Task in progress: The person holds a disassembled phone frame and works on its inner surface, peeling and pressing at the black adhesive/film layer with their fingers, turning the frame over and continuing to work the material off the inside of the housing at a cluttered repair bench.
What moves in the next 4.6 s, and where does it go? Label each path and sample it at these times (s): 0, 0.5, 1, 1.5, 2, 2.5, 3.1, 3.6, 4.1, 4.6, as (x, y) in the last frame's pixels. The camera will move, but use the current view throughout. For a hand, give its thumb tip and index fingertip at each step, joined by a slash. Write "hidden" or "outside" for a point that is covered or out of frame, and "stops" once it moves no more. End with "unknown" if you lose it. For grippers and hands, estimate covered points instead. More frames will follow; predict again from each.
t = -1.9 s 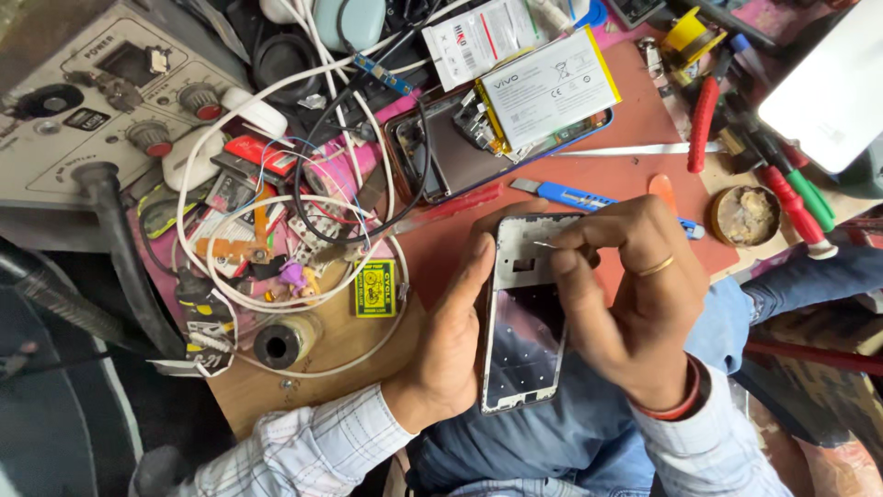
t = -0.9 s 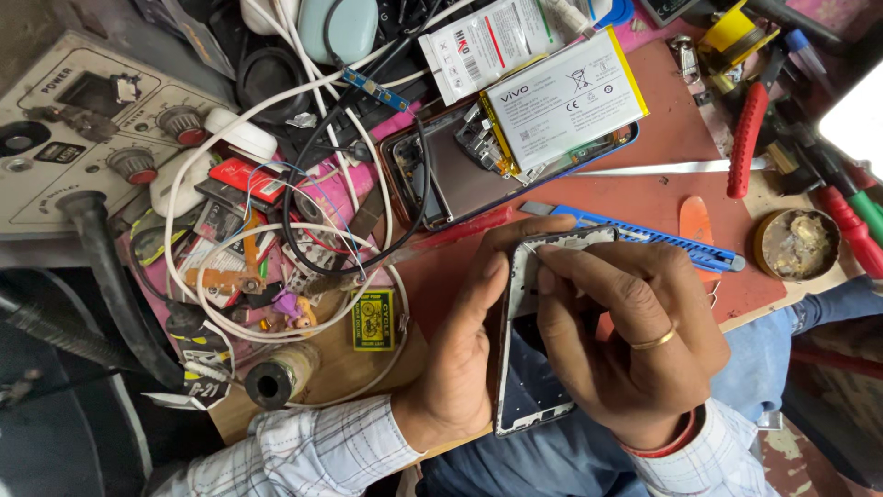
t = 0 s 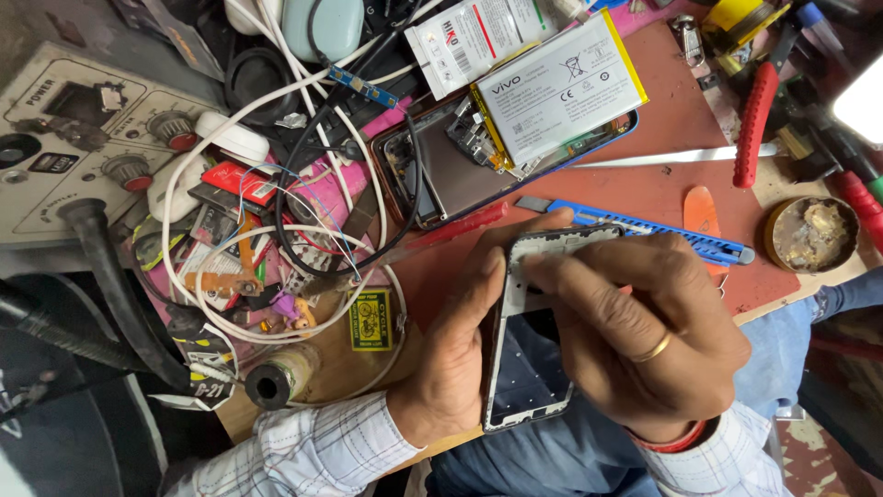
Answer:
phone frame with black film: (535, 331) (533, 328) (538, 318) (545, 307) (551, 306) (561, 301) (565, 297) (564, 292) (565, 284) (568, 284)
left hand: (487, 260)/(556, 222) (489, 252)/(563, 222) (480, 247)/(561, 210) (471, 233)/(564, 197) (475, 229)/(567, 193) (482, 220)/(571, 196) (483, 227)/(571, 195) (486, 215)/(565, 188) (489, 200)/(586, 203) (489, 203)/(592, 210)
right hand: (561, 276)/(559, 255) (561, 283)/(553, 268) (563, 294)/(543, 278) (553, 331)/(524, 312) (542, 363)/(528, 337) (551, 376)/(533, 352) (563, 383)/(535, 363) (540, 471)/(517, 409) (539, 459)/(517, 414) (559, 460)/(523, 417)

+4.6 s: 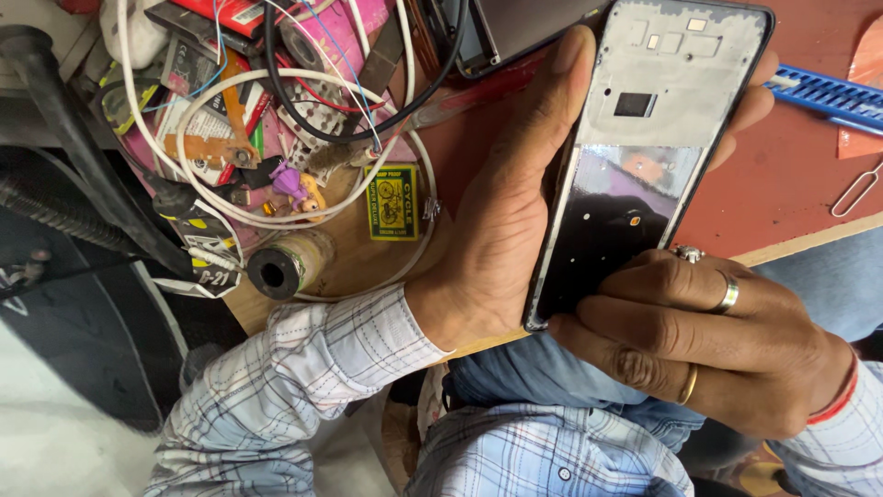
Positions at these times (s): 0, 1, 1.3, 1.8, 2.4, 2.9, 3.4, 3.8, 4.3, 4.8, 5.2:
phone frame with black film: (640, 168) (638, 168) (638, 167) (642, 170) (636, 169) (637, 172) (618, 193) (608, 193) (617, 192) (609, 188) (603, 194)
left hand: (550, 52)/(690, 68) (547, 52)/(692, 68) (550, 48)/(693, 63) (558, 45)/(697, 70) (551, 54)/(685, 74) (538, 52)/(660, 27) (548, 61)/(657, 34) (544, 68)/(651, 29) (547, 72)/(654, 35) (524, 69)/(645, 20) (511, 73)/(631, 24)
right hand: (601, 370)/(566, 322) (631, 394)/(577, 325) (621, 382)/(580, 327) (601, 381)/(578, 320) (570, 351)/(554, 299) (615, 231)/(593, 205) (626, 192)/(625, 160) (626, 183)/(617, 156) (628, 226)/(612, 184) (574, 323)/(563, 301) (588, 329)/(584, 311)

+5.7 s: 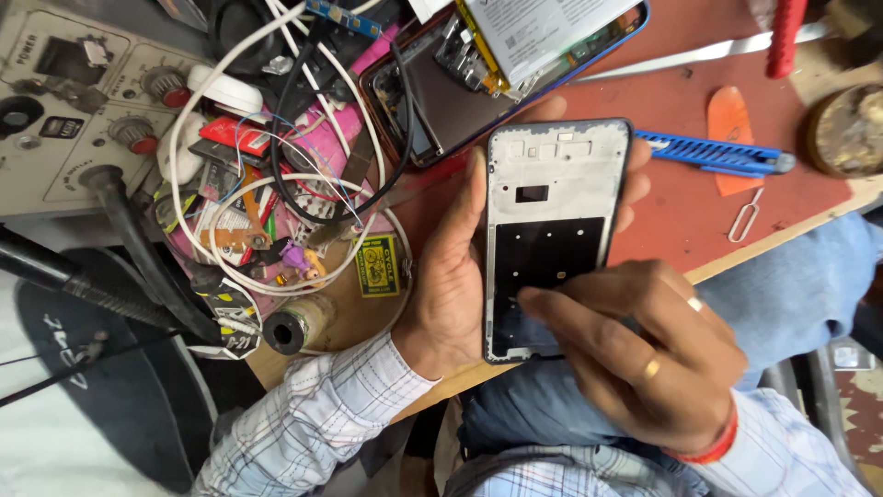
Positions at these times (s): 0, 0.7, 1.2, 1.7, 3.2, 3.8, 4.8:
phone frame with black film: (552, 237) (509, 232) (519, 257) (531, 257) stops
left hand: (463, 154)/(554, 115) (429, 145)/(560, 123) (441, 147)/(592, 162) (462, 141)/(608, 161) (462, 142)/(590, 145) (457, 136)/(588, 146) (456, 141)/(576, 135)
right hand: (562, 314)/(544, 291) (641, 176)/(649, 165) (629, 200)/(629, 196) (664, 197)/(667, 187) outside outside outside

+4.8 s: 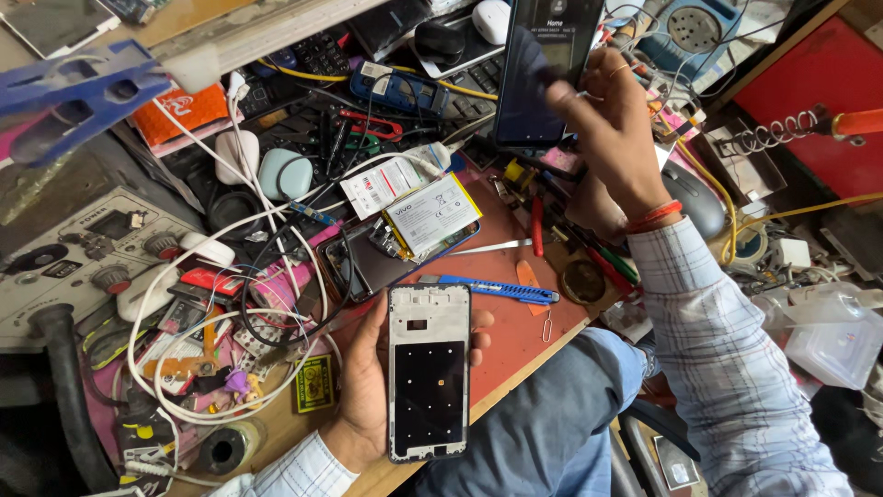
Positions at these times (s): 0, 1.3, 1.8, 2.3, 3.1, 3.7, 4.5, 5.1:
phone frame with black film: (429, 370) (431, 379) (452, 390) (457, 384) (455, 391) (455, 395) (447, 410) (447, 408)
left hand: (376, 291)/(453, 288) (375, 301)/(470, 309) (391, 322)/(493, 330) (396, 332)/(465, 305) (400, 342)/(466, 318) (393, 346)/(464, 325) (369, 363)/(444, 338) (372, 365)/(449, 337)
right hand: (557, 94)/(569, 68) (549, 318)/(555, 301) (542, 335)/(548, 329) (469, 356)/(480, 333) (439, 350)/(455, 329) (462, 338)/(477, 322) (480, 335)/(490, 333) (467, 346)/(479, 334)

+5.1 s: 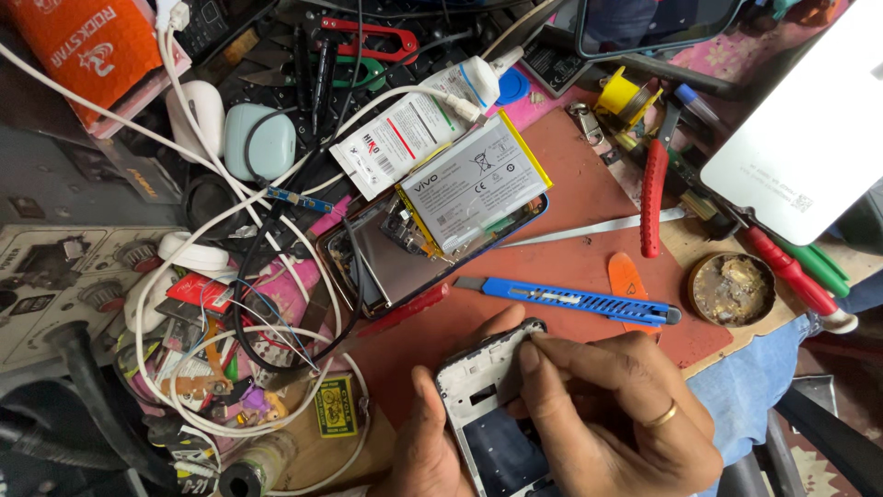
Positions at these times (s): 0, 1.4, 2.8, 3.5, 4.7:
phone frame with black film: (502, 421) (513, 466) (438, 411) (432, 427) (438, 428)
thin metal pick: hidden hidden (589, 370) (556, 341) (557, 340)
left hand: (405, 375)/(512, 315) (501, 399)/(532, 415) (526, 447)/(507, 342) (517, 450)/(508, 352) (521, 444)/(512, 350)
right hand: (527, 356)/(544, 343) (568, 413)/(586, 404) (602, 394)/(622, 362) (580, 376)/(583, 342) (581, 363)/(586, 335)

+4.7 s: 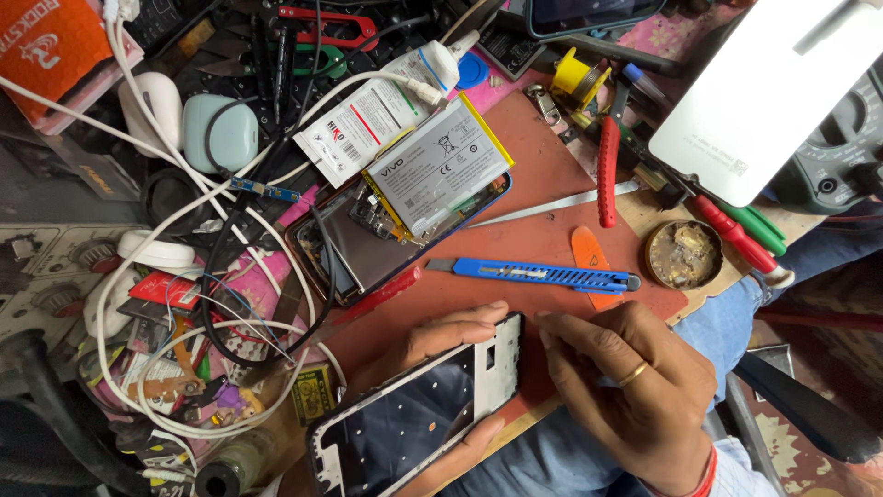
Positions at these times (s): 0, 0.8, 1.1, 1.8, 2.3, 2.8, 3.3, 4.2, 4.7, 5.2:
phone frame with black film: (418, 411) (423, 418) (423, 420) (428, 426) (434, 431) (443, 437) (443, 439) (407, 425) (413, 426) (397, 405)
thin metal pick: (530, 319) hidden hidden (521, 396) (513, 402) (517, 399) (545, 392) (597, 378) hidden hidden
left hand: (501, 422)/(486, 329) (501, 424)/(491, 331) (501, 426)/(492, 335) (503, 428)/(498, 344) (507, 432)/(502, 348) (509, 429)/(503, 361) (498, 431)/(510, 365) (489, 408)/(476, 356) (483, 388)/(463, 341) (454, 398)/(418, 344)
right hand: (554, 340)/(557, 311) (555, 414)/(543, 378) (554, 427)/(543, 390) (544, 424)/(540, 392) (535, 416)/(536, 392) (540, 413)/(538, 390) (536, 423)/(531, 399) (618, 385)/(632, 375) (739, 387)/(742, 386) outside

